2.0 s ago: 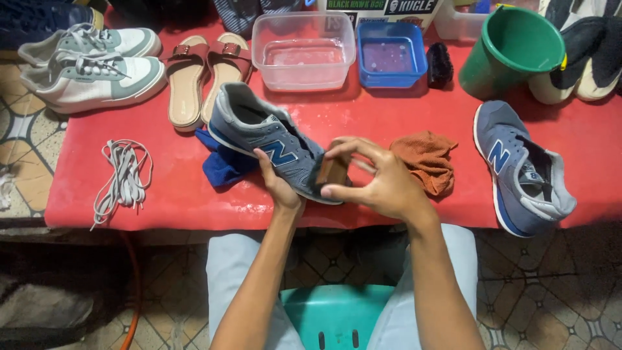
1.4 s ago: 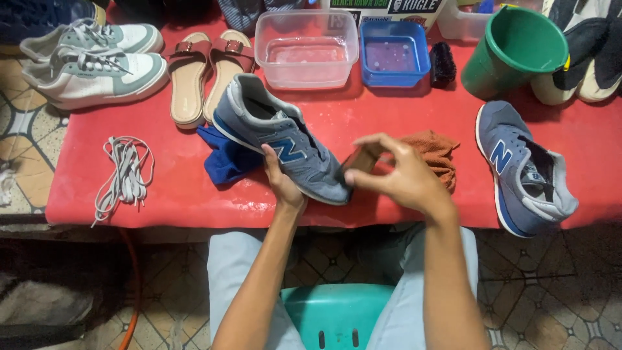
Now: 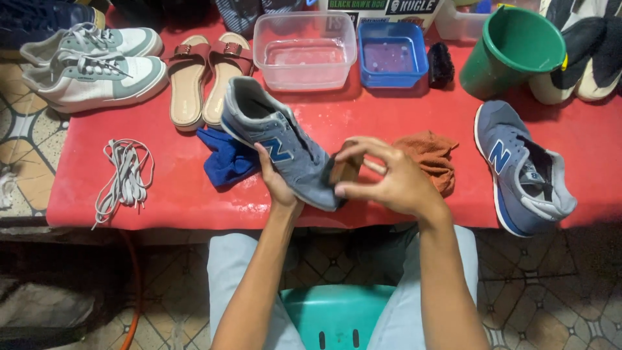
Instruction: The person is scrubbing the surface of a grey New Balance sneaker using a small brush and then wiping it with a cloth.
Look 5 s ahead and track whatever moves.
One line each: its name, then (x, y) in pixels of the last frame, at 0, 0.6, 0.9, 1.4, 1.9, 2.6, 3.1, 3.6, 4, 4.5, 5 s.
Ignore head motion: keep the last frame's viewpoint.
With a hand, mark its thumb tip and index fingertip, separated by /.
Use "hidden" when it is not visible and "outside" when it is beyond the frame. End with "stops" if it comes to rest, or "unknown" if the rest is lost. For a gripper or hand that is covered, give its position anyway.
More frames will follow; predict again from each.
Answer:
grey New Balance sneaker: (281, 144) (285, 144) (281, 141) (276, 139) (284, 143) (288, 144) (293, 147) (298, 153) stops
wooden shoe brush: (344, 167) (340, 163) (339, 170) (334, 171) (345, 161) (347, 154) (350, 150) (346, 161) (344, 163) (347, 168) (344, 186)
left hand: (258, 144)/(279, 123) (270, 141)/(293, 122) (263, 145)/(277, 127) (259, 147)/(270, 129) (266, 147)/(280, 126) (271, 144)/(296, 123) (270, 139)/(297, 123) (281, 139)/(308, 125) stops
right hand: (335, 194)/(337, 156) (331, 181)/(338, 147) (331, 187)/(335, 156) (323, 200)/(327, 159) (340, 183)/(342, 149) (337, 175)/(346, 142) (342, 169)/(351, 137) (341, 185)/(344, 146) (343, 187)/(345, 148) (340, 202)/(339, 158) (345, 230)/(339, 182)

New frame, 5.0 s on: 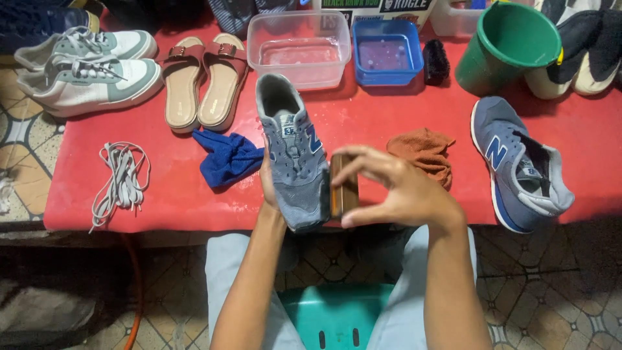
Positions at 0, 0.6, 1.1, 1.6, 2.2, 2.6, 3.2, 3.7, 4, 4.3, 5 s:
grey New Balance sneaker: (293, 152) (282, 142) (274, 141) (277, 143) (280, 142) (280, 140) (278, 142) (279, 142) stops
wooden shoe brush: (340, 185) (354, 173) (348, 165) (348, 164) (347, 160) (351, 159) (351, 172) (347, 160) (349, 154) (341, 162) (343, 160)
left hand: (276, 143)/(302, 128) (268, 144)/(287, 123) (261, 150)/(264, 132) (259, 153)/(266, 134) (259, 147)/(271, 128) (261, 144)/(272, 124) (258, 147)/(274, 124) (258, 148)/(270, 127) (261, 148)/(269, 128) (260, 147)/(274, 123) (265, 142)/(290, 122)
right hand: (341, 229)/(335, 181) (342, 197)/(346, 155) (340, 188)/(341, 156) (343, 187)/(345, 153) (340, 178)/(343, 150) (345, 176)/(348, 146) (346, 196)/(345, 161) (339, 178)/(344, 146) (340, 178)/(344, 146) (338, 187)/(340, 150) (338, 180)/(343, 141)

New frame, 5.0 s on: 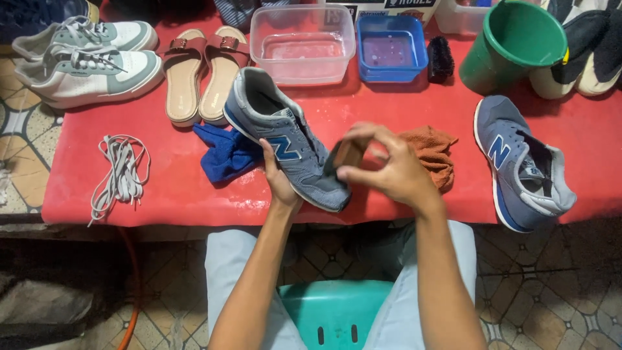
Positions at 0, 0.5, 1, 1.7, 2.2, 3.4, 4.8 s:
wooden shoe brush: (345, 157) (352, 142) (342, 156) (343, 160) (352, 150) (355, 173) (344, 167)
left hand: (266, 139)/(291, 118) (268, 136)/(292, 117) (272, 136)/(298, 119) (278, 136)/(301, 118) (279, 134)/(302, 118) (260, 140)/(280, 119) (273, 141)/(273, 124)
right hand: (340, 178)/(345, 138) (340, 165)/(351, 121) (334, 178)/(340, 133) (341, 185)/(342, 148) (344, 173)/(349, 137) (353, 197)/(348, 156) (334, 194)/(335, 151)

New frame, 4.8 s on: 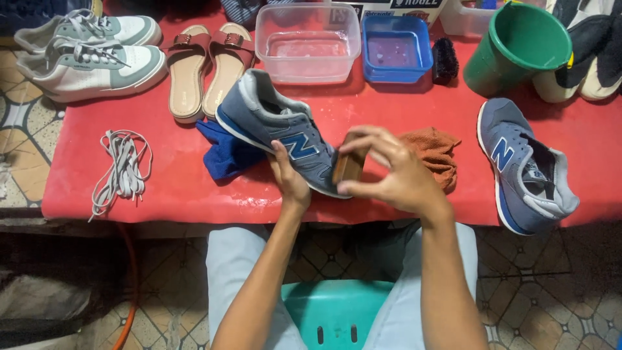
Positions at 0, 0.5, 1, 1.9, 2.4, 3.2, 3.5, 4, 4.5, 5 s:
grey New Balance sneaker: (283, 134) (283, 134) (279, 135) (281, 132) (281, 130) (291, 127) (293, 129) (291, 141) (287, 146) (281, 140)
wooden shoe brush: (348, 165) (354, 156) (347, 162) (347, 164) (349, 148) (351, 144) (347, 151) (365, 152) (366, 156) (383, 155)
left hand: (276, 139)/(277, 121) (277, 141)/(277, 123) (270, 144)/(273, 122) (279, 140)/(278, 121) (274, 137)/(267, 123) (310, 141)/(287, 131) (308, 141)/(285, 135) (314, 129)/(313, 133) (278, 146)/(280, 133) (249, 142)/(273, 119)
right hand: (338, 192)/(340, 149) (344, 182)/(350, 136) (333, 192)/(342, 129) (338, 196)/(341, 139) (337, 167)/(348, 126) (333, 166)/(353, 123) (330, 178)/(345, 134) (340, 173)/(370, 148) (341, 175)/(368, 154) (359, 171)/(394, 152)

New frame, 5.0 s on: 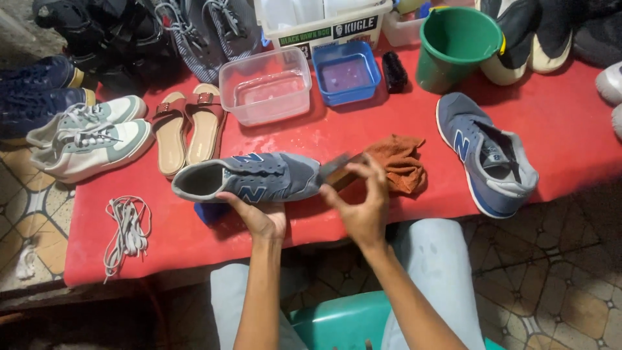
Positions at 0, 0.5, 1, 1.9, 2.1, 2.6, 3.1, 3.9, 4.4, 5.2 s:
grey New Balance sneaker: (249, 178) (248, 166) (268, 169) (255, 165) (254, 165) (247, 168) (232, 156) (220, 168) (189, 169) (246, 168)
wooden shoe brush: (342, 172) (319, 195) (313, 202) (337, 182) stops
orange cloth: (398, 164) (398, 164) (398, 164) (398, 164) (398, 164) (368, 165) (322, 193) (335, 187) (419, 145) (393, 159)
left hand: (216, 187)/(241, 161) (237, 182)/(259, 161) (247, 180)/(275, 167) (237, 179)/(266, 160) (238, 179)/(269, 161) (232, 186)/(260, 161) (236, 178)/(236, 160) (230, 197)/(235, 168) (192, 195)/(198, 162) (241, 189)/(241, 170)
right hand: (322, 191)/(348, 168) (309, 220)/(319, 187) (301, 230)/(307, 196) (343, 151)/(335, 151) (344, 145)/(342, 139) (368, 167)/(365, 154) (332, 196)/(316, 186) (322, 180)/(313, 171) (437, 126)/(443, 109) (324, 211)/(343, 156)

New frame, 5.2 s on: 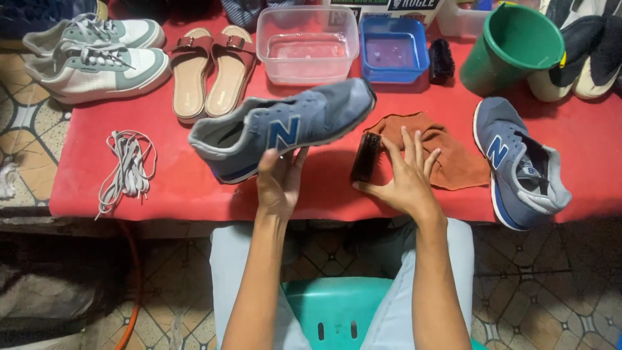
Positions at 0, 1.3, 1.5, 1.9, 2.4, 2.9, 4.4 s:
grey New Balance sneaker: (282, 127) (310, 146) (310, 148) (308, 149) (320, 139) (327, 153) (323, 136)
wooden shoe brush: (366, 158) (392, 145) (404, 146) (431, 141) (437, 141) (430, 137) (399, 28)
left hand: (273, 149)/(275, 129) (262, 149)/(283, 133) (263, 154)/(284, 139) (257, 156)/(281, 140) (278, 138)/(287, 135) (321, 217)/(291, 192) (334, 170)/(324, 156)
right hand: (351, 190)/(381, 138) (365, 180)/(392, 119) (376, 167)/(413, 118) (393, 156)/(452, 115) (414, 144)/(442, 116) (433, 127)/(440, 126) (379, 31)/(410, 10)

